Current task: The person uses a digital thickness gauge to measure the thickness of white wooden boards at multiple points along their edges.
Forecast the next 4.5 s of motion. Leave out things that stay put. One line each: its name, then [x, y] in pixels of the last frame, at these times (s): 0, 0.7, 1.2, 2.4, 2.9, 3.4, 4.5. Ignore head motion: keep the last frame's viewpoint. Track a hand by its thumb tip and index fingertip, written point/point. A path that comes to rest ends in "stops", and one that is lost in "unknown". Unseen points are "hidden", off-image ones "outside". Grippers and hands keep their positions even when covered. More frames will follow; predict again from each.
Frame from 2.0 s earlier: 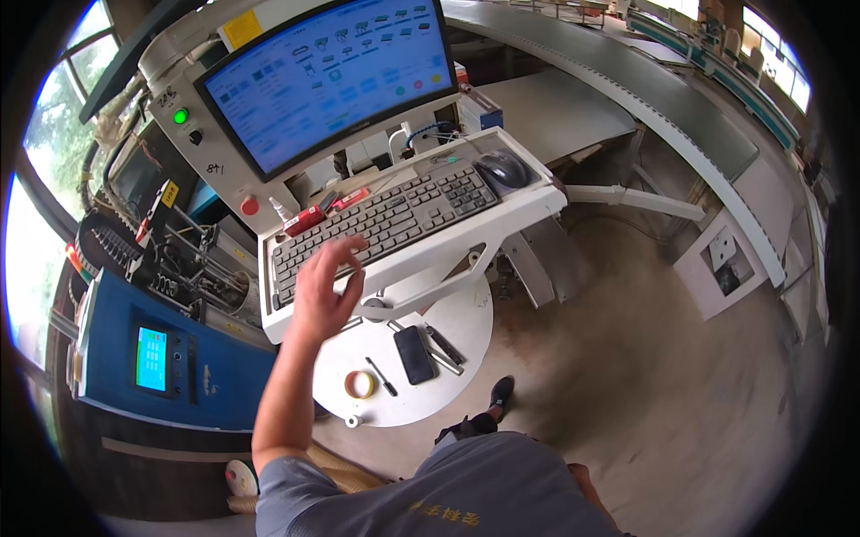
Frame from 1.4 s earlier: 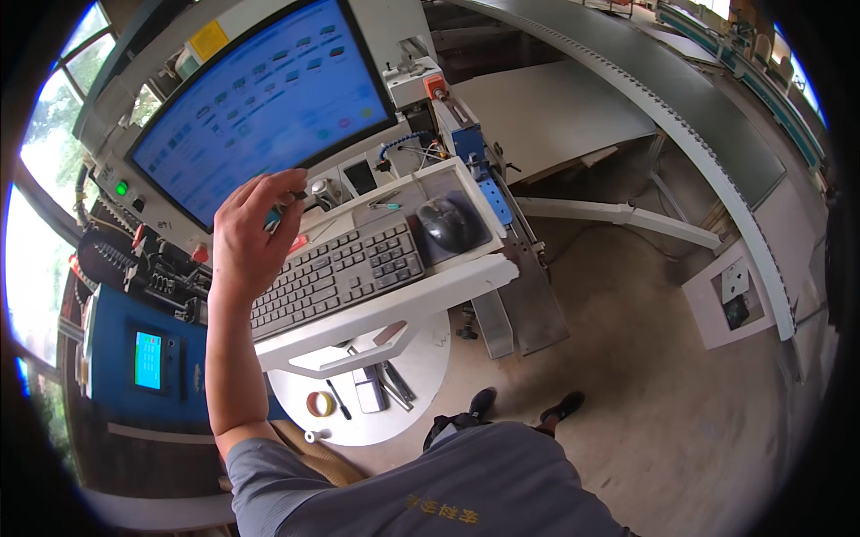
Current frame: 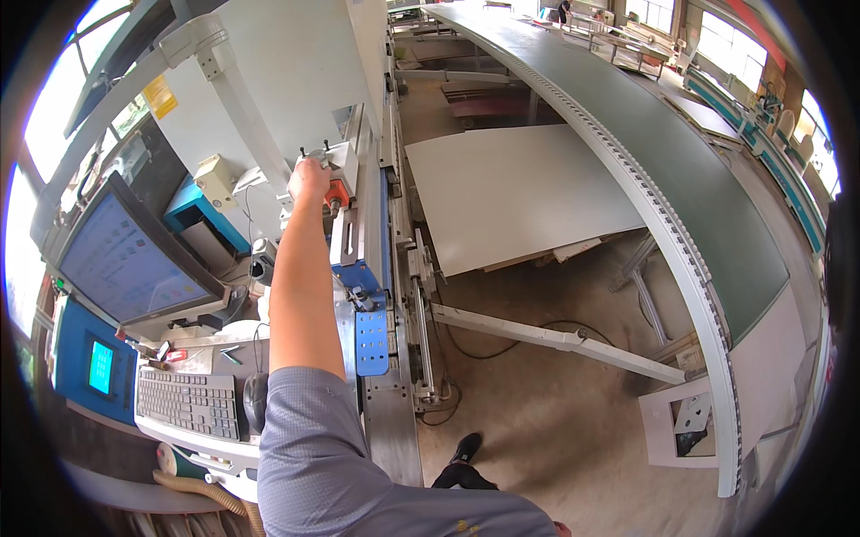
digital thickness gauge: [317, 160] [635, 286] outside hidden hidden hidden hidden
left hand: [324, 172]/[315, 172] [622, 311]/[617, 315] outside unknown
right hand: [546, 520]/[545, 516] [599, 483]/[595, 472] outside outside unknown

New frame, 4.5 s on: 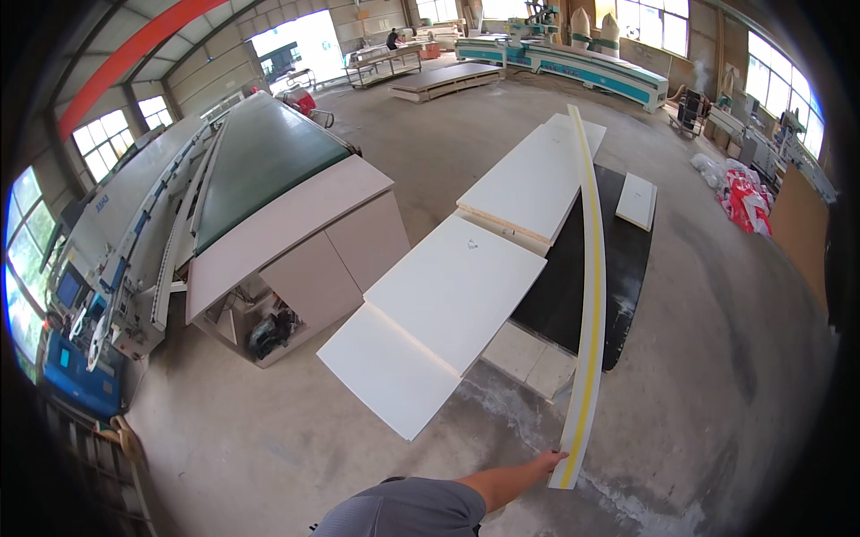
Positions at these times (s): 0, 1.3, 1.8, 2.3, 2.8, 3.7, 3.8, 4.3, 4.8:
digital thickness gauge: hidden [488, 375] [482, 380] [437, 428] [440, 473] [463, 446] [459, 445] [466, 433] [456, 384]
long white strip with yellow stripe: [594, 268] [420, 174] stops
white laminated particleboard panel: [457, 289] [456, 297] [450, 302] [418, 332] [416, 334] [396, 266] [421, 247] [448, 235] [425, 268]
left hand: [572, 452]/[569, 455] [390, 303]/[379, 294] [385, 317]/[380, 313] [365, 372]/[377, 344] [391, 386]/[419, 381] [368, 249]/[379, 244] [399, 216]/[407, 208] [441, 188]/[438, 178] [384, 244]/[390, 227]
right hand: outside [493, 364]/[496, 366] [482, 370]/[482, 374] [447, 414]/[453, 415] [457, 461]/[451, 461] [483, 444]/[483, 439] [479, 440]/[482, 434] [489, 429]/[494, 417] [487, 377]/[482, 363]

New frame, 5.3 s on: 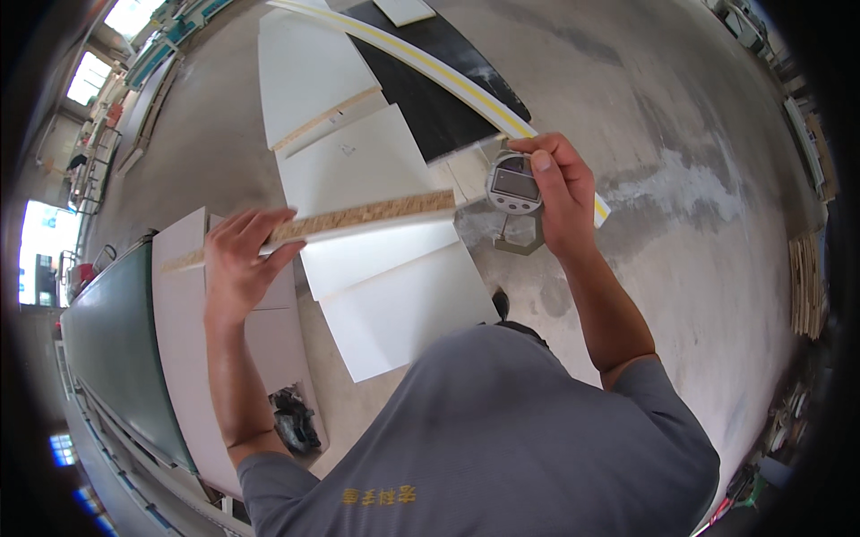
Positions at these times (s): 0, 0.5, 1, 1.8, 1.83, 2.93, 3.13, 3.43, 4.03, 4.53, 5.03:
digital thickness gauge: [515, 191] [353, 105] [360, 109] [363, 113] [363, 114] [363, 124] [364, 125] [381, 111] [397, 111] [403, 127] [425, 138]
white laminated particleboard panel: [343, 228] [260, 216] [267, 220] [268, 219] [268, 219] [262, 231] [263, 234] [268, 236] [255, 242] [257, 249] [301, 242]
left hand: [297, 243]/[285, 216] [346, 145]/[347, 137] [362, 141]/[357, 119] [357, 144]/[356, 118] [354, 145]/[355, 121] [371, 152]/[340, 98] [374, 151]/[345, 95] [373, 165]/[370, 153] [384, 157]/[379, 154] [383, 165]/[343, 162] [401, 215]/[371, 185]
right hand: [536, 150]/[513, 154] [358, 60]/[353, 62] [366, 65]/[358, 66] [365, 70]/[360, 73] [366, 71]/[359, 76] [365, 83]/[362, 90] [368, 80]/[361, 87] [398, 63]/[377, 70] [415, 59]/[393, 42] [410, 69]/[398, 46] [433, 81]/[418, 63]

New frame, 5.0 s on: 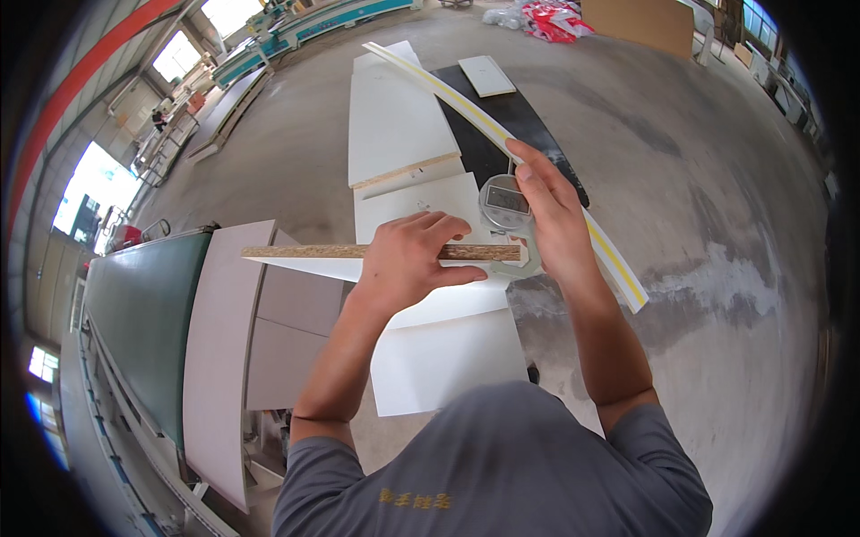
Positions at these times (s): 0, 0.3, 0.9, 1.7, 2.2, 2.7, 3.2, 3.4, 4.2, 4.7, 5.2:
digital thickness gauge: [507, 209] [521, 217] [513, 233] [516, 267] [517, 273] [517, 274] [517, 273] [517, 273] [530, 273] [552, 260] [548, 324]
white laminated particleboard panel: [390, 268] [392, 267] [399, 268] [416, 281] [417, 281] [416, 281] [417, 280] [418, 279] [420, 278] [425, 273] [475, 229]
left hand: [475, 266]/[457, 238] [470, 272]/[457, 250] [470, 279]/[459, 256] [474, 316]/[462, 292] [475, 324]/[459, 302] [475, 326]/[460, 301] unknown
right hand: [520, 166]/[509, 148] [534, 177]/[520, 160] [521, 192]/[502, 185] [517, 227]/[504, 219] [519, 234]/[507, 224] [519, 236]/[507, 226] [519, 236]/[506, 226] [519, 236]/[506, 227] [536, 233]/[517, 235] [561, 220]/[541, 229] [560, 303]/[548, 305]

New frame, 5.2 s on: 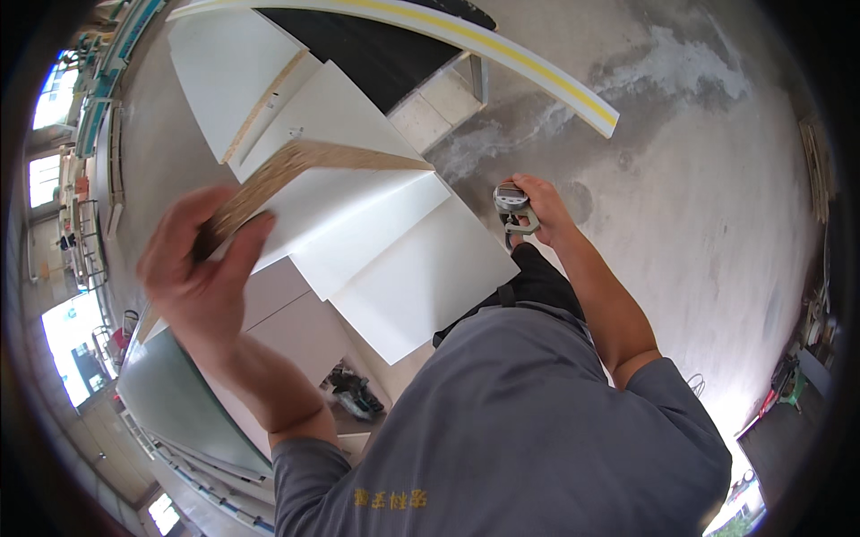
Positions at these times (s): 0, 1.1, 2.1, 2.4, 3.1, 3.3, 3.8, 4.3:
digital thickness gauge: [512, 207] [427, 159] [425, 161] [425, 161] [424, 161] [424, 161] [422, 160] [395, 148]
white laminated particleboard panel: [322, 204] [326, 214] [331, 223] [331, 221] [330, 221] [330, 220] [326, 215] [305, 182]
left hand: [262, 217]/[227, 193] [212, 186]/[181, 184] [215, 192]/[185, 188] [218, 189]/[187, 188] [213, 188]/[185, 182] [215, 185]/[184, 180] [207, 189]/[175, 181] [262, 252]/[224, 205]
right hand: [516, 175]/[503, 182] [421, 143]/[413, 141] [417, 143]/[411, 147] [417, 143]/[411, 147] [417, 144]/[410, 147] [417, 145]/[410, 148] [414, 142]/[404, 137] [385, 124]/[373, 114]

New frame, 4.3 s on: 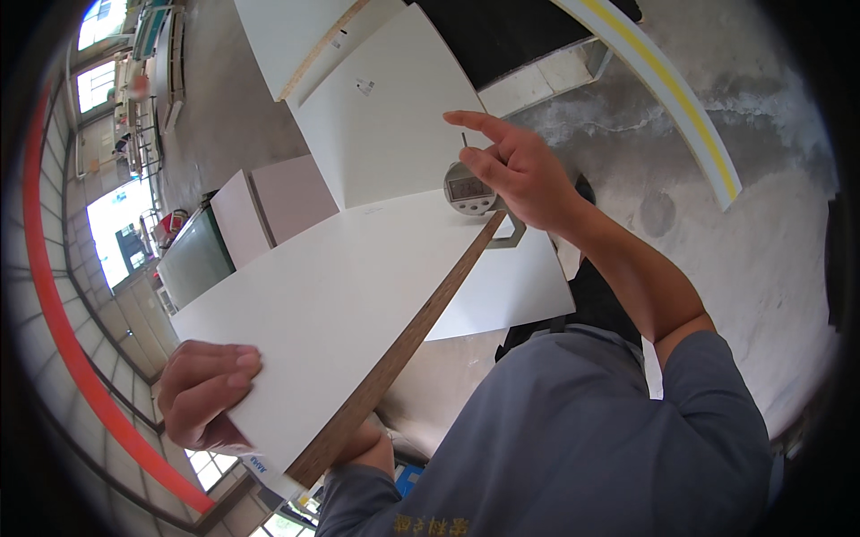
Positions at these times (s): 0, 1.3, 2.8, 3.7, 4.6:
digital thickness gauge: [472, 191] [428, 310] [428, 304] [337, 456] [339, 459]
white laminated particleboard panel: [336, 309] [324, 381] [316, 388] [285, 389] [274, 401]
left hand: [293, 427]/[243, 375] [354, 468]/[305, 417] [354, 464]/[303, 415] [359, 432]/[310, 417] [367, 436]/[314, 429]
right hand: [464, 157]/[450, 126] [425, 283]/[404, 226] [406, 261]/[404, 226] [301, 432]/[254, 364] [286, 438]/[258, 386]

